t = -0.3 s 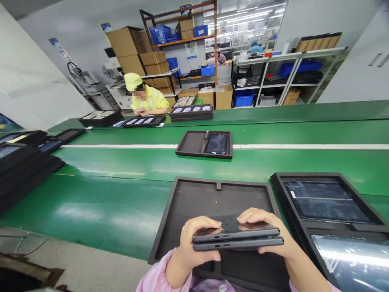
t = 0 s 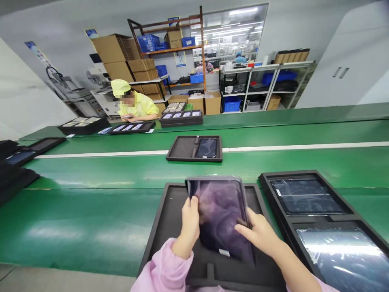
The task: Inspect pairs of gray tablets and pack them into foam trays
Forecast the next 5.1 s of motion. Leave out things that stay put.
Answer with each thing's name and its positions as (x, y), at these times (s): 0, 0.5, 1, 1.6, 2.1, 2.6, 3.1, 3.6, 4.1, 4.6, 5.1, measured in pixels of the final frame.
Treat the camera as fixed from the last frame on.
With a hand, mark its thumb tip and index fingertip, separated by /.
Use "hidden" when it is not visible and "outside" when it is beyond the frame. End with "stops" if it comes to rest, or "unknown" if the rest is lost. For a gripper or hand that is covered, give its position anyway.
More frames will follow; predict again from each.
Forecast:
gray tablet in protective film: (220, 219) (231, 225) (230, 217) (229, 219) (231, 230) (231, 231) (246, 247) (244, 238) (246, 229) (244, 224) (249, 225)
gray tablet in protective film: (221, 214) (237, 223) (236, 216) (234, 217) (237, 228) (239, 230) (254, 246) (251, 236) (256, 219) (254, 209) (259, 210)
left hand: (197, 199)/(203, 201) (228, 184)/(225, 174) (229, 182)/(227, 176) (227, 188)/(224, 175) (228, 194)/(225, 174) (225, 221)/(219, 202) (233, 205)/(243, 188) (228, 186)/(237, 184) (229, 182)/(230, 182) (219, 181)/(223, 181) (223, 182)/(226, 183)
right hand: (236, 225)/(231, 212) (233, 193)/(230, 193) (230, 182)/(227, 178) (228, 187)/(225, 178) (230, 192)/(227, 176) (238, 232)/(233, 206) (255, 199)/(245, 177) (241, 182)/(231, 170) (241, 175)/(229, 167) (260, 214)/(250, 216) (264, 216)/(273, 225)

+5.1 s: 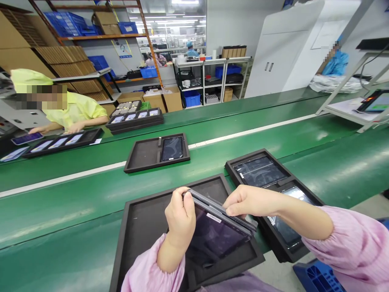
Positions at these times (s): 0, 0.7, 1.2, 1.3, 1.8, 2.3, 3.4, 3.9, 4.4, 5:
gray tablet in protective film: (214, 231) (212, 238) (183, 216) (176, 229) (185, 246) (191, 276) (202, 221) (193, 218) (194, 229) (134, 263)
gray tablet in protective film: (221, 212) (214, 217) (186, 206) (178, 213) (194, 237) (201, 266) (204, 216) (195, 213) (198, 221) (232, 219)
left hand: (183, 193)/(188, 191) (186, 200)/(189, 196) (153, 222)/(154, 213) (150, 228)/(151, 218) (176, 226)/(198, 225) unknown
right hand: (226, 217)/(236, 221) (229, 232)/(231, 238) unknown

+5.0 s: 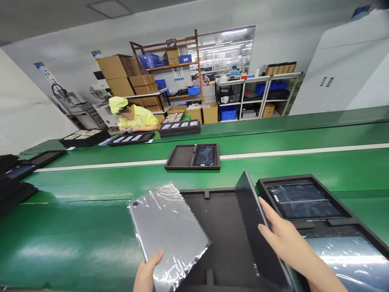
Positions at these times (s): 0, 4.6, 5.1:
gray tablet in protective film: (169, 235) (307, 197) (307, 197)
gray tablet in protective film: (261, 231) (358, 268) (358, 268)
left hand: (167, 252)/(163, 245) (164, 231)/(166, 230) (166, 239)/(161, 224)

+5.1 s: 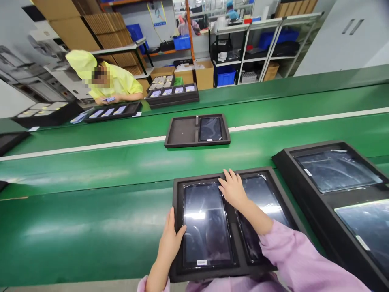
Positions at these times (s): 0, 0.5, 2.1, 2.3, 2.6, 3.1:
right hand: (226, 203)/(224, 192) (201, 256)/(207, 258) (217, 204)/(214, 202) (231, 227)/(223, 220) (263, 172)/(257, 172) (259, 172)/(256, 176)

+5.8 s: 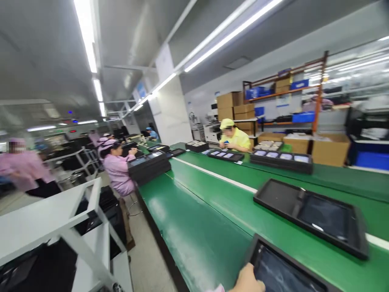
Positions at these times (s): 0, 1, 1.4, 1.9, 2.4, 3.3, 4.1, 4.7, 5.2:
gray tablet in protective film: hidden outside outside (300, 287) outside outside (288, 286) (285, 272) (285, 260)
gray tablet in protective film: hidden outside (299, 291) (298, 282) outside outside outside outside outside

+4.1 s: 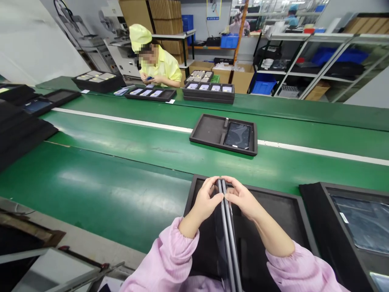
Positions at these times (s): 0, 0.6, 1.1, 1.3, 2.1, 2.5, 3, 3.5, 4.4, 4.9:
gray tablet in protective film: (224, 237) (225, 233) (231, 228) (231, 227) (230, 236) (233, 235) outside (249, 276) (248, 237) (293, 284)
gray tablet in protective film: (231, 235) (232, 231) (238, 227) (238, 225) (237, 235) (242, 235) outside (259, 276) (252, 230) (294, 264)
left hand: (222, 195)/(221, 179) (226, 202)/(221, 178) (234, 226)/(224, 177) (233, 226)/(223, 178) (229, 214)/(220, 176) (231, 254)/(227, 221) (243, 231)/(257, 211) (235, 205)/(244, 209) (237, 199)/(229, 192) (282, 265)/(252, 230)
right hand: (223, 196)/(221, 180) (225, 203)/(222, 178) (233, 205)/(229, 179) (233, 208)/(229, 179) (240, 236)/(228, 196) (247, 236)/(238, 214) (263, 216)/(245, 191) (250, 202)/(233, 184) (271, 232)/(264, 218) outside/(312, 238)

